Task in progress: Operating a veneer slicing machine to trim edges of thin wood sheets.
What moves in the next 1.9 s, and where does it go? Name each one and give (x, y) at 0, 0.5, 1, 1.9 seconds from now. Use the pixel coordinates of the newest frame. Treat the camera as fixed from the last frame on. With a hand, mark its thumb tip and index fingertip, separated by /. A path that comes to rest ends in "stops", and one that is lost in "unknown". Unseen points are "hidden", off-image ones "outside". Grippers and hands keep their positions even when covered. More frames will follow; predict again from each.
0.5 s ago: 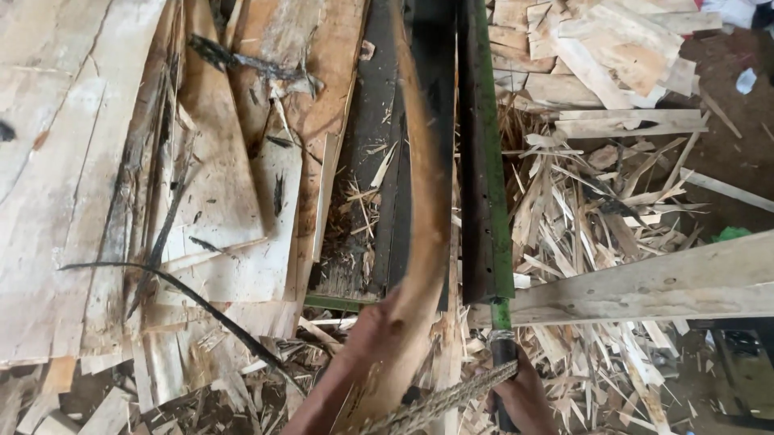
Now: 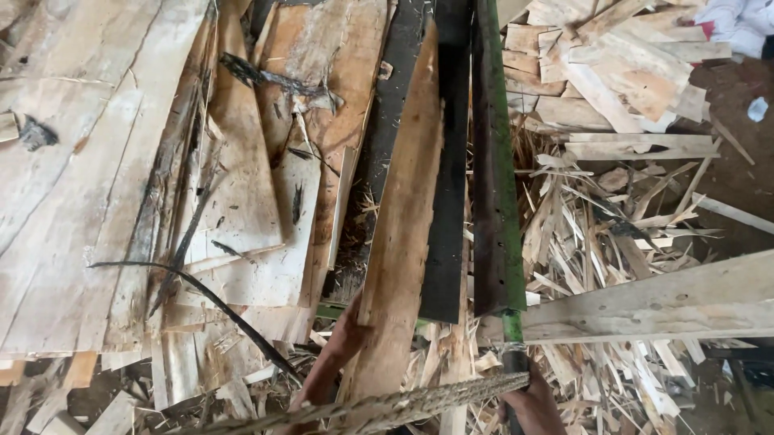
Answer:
long narrow tan veneer strip: (399, 230) (449, 217) (434, 227) (405, 222)
left hand: (375, 330)/(370, 284) (409, 281)/(421, 232) (418, 276)/(414, 242) (410, 292)/(413, 270)
right hand: (494, 378)/(503, 361) (485, 363)/(494, 353) (488, 362)/(497, 348) (526, 371)/(504, 347)

